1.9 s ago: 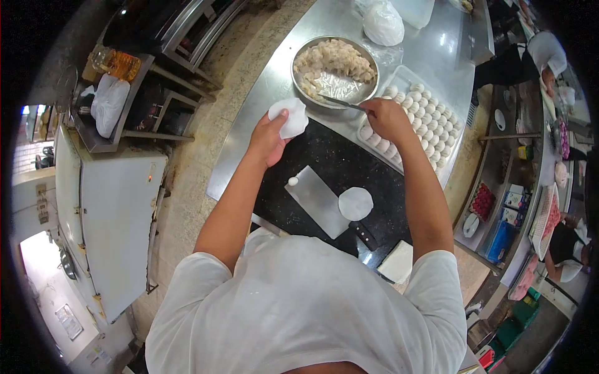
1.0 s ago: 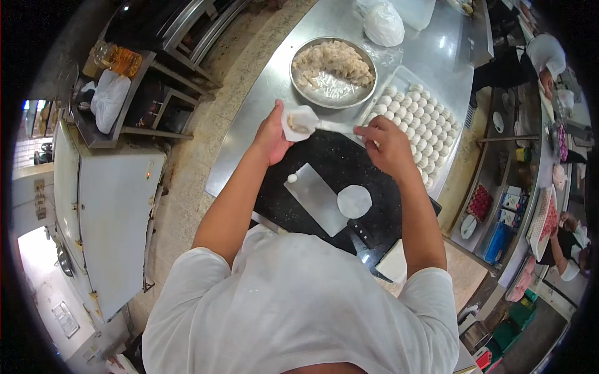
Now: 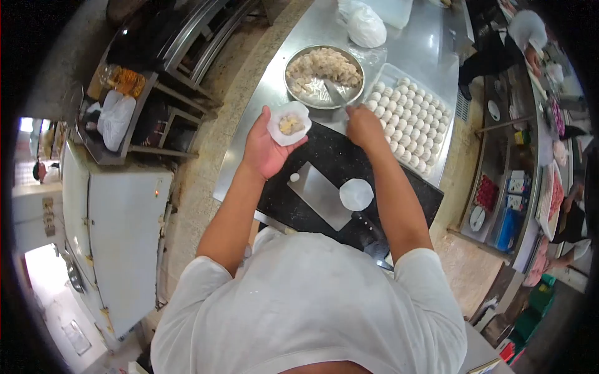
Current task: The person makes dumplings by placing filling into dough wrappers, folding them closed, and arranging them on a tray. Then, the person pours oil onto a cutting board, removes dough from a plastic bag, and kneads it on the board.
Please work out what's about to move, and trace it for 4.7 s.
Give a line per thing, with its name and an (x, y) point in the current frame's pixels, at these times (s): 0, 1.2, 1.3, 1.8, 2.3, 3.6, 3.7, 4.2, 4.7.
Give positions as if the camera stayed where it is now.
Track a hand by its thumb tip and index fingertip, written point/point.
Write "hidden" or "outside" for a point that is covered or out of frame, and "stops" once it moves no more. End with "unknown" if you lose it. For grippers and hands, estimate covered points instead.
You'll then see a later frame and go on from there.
round white dumpling wrapper: (289, 123) (297, 208) (297, 213) (300, 216) (306, 211) (336, 189) (341, 191) (345, 194) (330, 184)
left hand: (263, 105)/(294, 105) (327, 227)/(325, 189) (328, 229)/(326, 196) (339, 225)/(336, 203) (318, 221)/(317, 190) (333, 199)/(332, 181) (336, 199)/(335, 184) (336, 199)/(337, 182) (321, 182)/(332, 140)
right hand: (353, 120)/(351, 115) (327, 217)/(338, 206) (325, 220)/(335, 209) (334, 212)/(343, 203) (329, 212)/(334, 202) (342, 197)/(344, 190) (342, 199)/(347, 193) (344, 193)/(350, 185) (333, 202)/(344, 170)

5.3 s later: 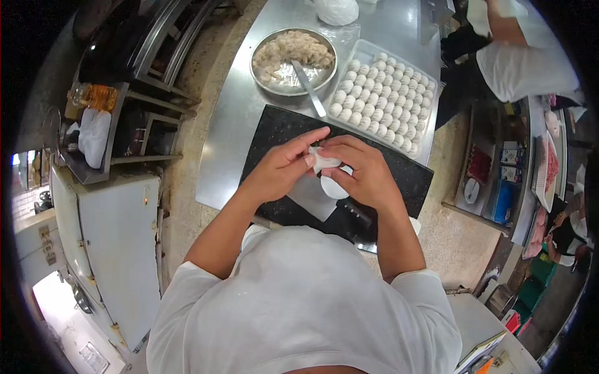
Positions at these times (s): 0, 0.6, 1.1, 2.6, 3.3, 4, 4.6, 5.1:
round white dumpling wrapper: (323, 160) (373, 57) hidden hidden hidden hidden hidden hidden
round white dumpling wrapper: (335, 184) (335, 184) (343, 184) (267, 124) (281, 120) (277, 130) (247, 139) (259, 184)
metal filling spatula: (308, 88) (308, 88) (308, 88) (321, 81) (310, 118) (306, 130) (296, 87) (307, 98)
left hand: (314, 158)/(324, 134) (342, 189)/(355, 176) (345, 177)/(349, 172) (256, 114)/(269, 111) (261, 106)/(283, 103) (257, 111)/(283, 110) (216, 121)/(244, 109) (280, 198)/(273, 145)
right hand: (330, 170)/(323, 148) (375, 58)/(368, 49) (335, 71)/(335, 59) (347, 73)/(339, 74) (347, 121)/(335, 114) (353, 129)/(338, 121) (304, 110)/(302, 103) (293, 185)/(299, 154)

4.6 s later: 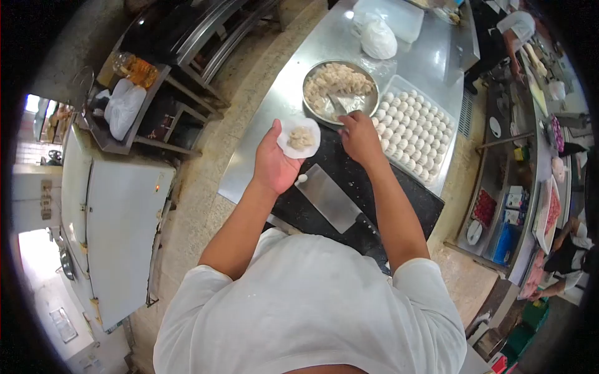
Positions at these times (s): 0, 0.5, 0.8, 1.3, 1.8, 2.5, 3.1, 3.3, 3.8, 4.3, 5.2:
round white dumpling wrapper: (299, 137) (321, 165) (324, 197) (328, 198) (334, 200) (347, 195) (355, 194) (362, 192) (337, 172) (324, 158) (407, 87)
metal filling spatula: (339, 107) (347, 118) stops
left hand: (273, 116)/(298, 113) (332, 186)/(330, 144) (344, 220)/(346, 178) (345, 215)/(349, 185) (353, 216)/(356, 192) (353, 205)/(356, 177) (355, 200)/(359, 179) (351, 195)/(357, 173) (325, 166)/(341, 135) (316, 157)/(328, 136) (356, 163)/(359, 155)
right hand: (343, 127)/(343, 121) (348, 175)/(356, 152) (349, 204)/(362, 192) (346, 207)/(355, 196) (356, 200)/(366, 192) (355, 201)/(362, 190) (357, 196)/(366, 190) (358, 192)/(368, 185) (338, 190)/(342, 158) (331, 166)/(327, 148) (405, 87)/(404, 80)

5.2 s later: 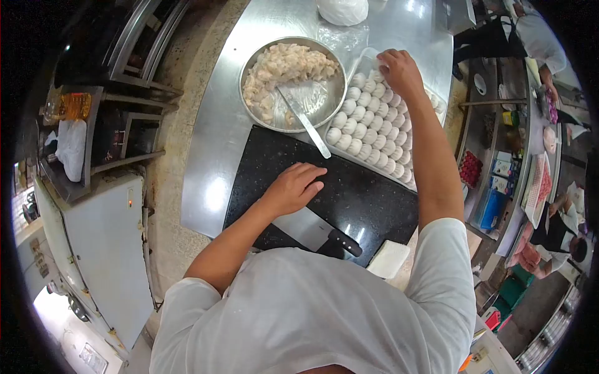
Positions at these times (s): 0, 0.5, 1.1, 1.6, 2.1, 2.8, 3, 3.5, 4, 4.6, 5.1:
tray of dumplings: (379, 122) (379, 122) (382, 119) (384, 121) (385, 121) (391, 124) stops
black-handled cleaver: (311, 230) (311, 230) (311, 230) (311, 230) (311, 230) (311, 230) (311, 230) (302, 225) (397, 271) (387, 255) (389, 251)
left hand: (321, 183)/(324, 169) (328, 186)/(332, 174) (397, 46)/(381, 50) (406, 49)/(387, 51) (413, 60)/(394, 58) (333, 57)/(320, 60) (315, 55)/(305, 54) (352, 48)/(345, 41) (350, 16)/(345, 12) (356, 39)/(354, 30) (341, 19)/(336, 13)
right hand: (382, 64)/(379, 54) (416, 75)/(426, 60) (439, 134)/(436, 128) (439, 135)/(436, 128) (439, 134)/(437, 127) (453, 153)/(451, 145) (421, 206)/(421, 196) (338, 250)/(345, 234) (364, 295)/(384, 296) (362, 282)/(380, 284) (366, 280)/(377, 281)

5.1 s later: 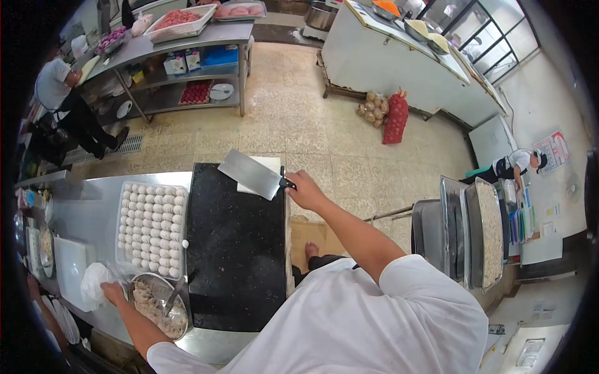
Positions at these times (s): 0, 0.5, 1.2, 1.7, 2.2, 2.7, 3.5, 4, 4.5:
white plastic bag of dough: (95, 283) (95, 283) (95, 283) (95, 283) (95, 283) (95, 283) (94, 298) (96, 310) (104, 330)
left hand: (110, 280)/(108, 284) (102, 265)/(92, 263) (332, 213)/(329, 208) (279, 259)/(274, 252) (106, 308)/(100, 303) (105, 294)/(99, 290) (74, 322)/(69, 318) (80, 317)/(73, 320) (102, 351)/(99, 354)
right hand: (287, 188)/(285, 175) (250, 225)/(244, 222) (276, 196)/(256, 199) (223, 216)/(211, 238) (236, 292)/(216, 272) (230, 293)/(213, 275) (227, 293)/(213, 281) (125, 309)/(116, 290) (88, 299)/(82, 291)

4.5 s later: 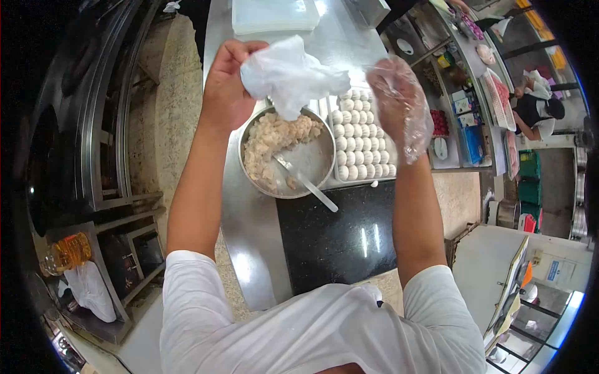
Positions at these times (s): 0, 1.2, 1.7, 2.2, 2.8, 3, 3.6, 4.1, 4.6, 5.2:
white plastic bag of dough: (290, 77) (300, 49) (281, 74) (303, 73) (289, 70) (287, 72) (271, 76) (293, 65) (280, 69) (288, 62)
left hand: (259, 65)/(248, 54) outside (227, 35)/(242, 31) (228, 73)/(246, 52) (215, 95)/(223, 107) (222, 106)/(218, 124) (194, 100)/(205, 83) (255, 74)/(268, 61) (248, 73)/(246, 51) (248, 79)/(254, 51)
right hand: (362, 73)/(370, 64) (409, 19)/(405, 9) (254, 70)/(259, 71) (261, 86)/(270, 64) (256, 78)/(256, 75) (264, 76)/(266, 72) (262, 70)/(264, 65) (268, 68)/(268, 63) (249, 82)/(250, 73) (246, 78)/(245, 80)

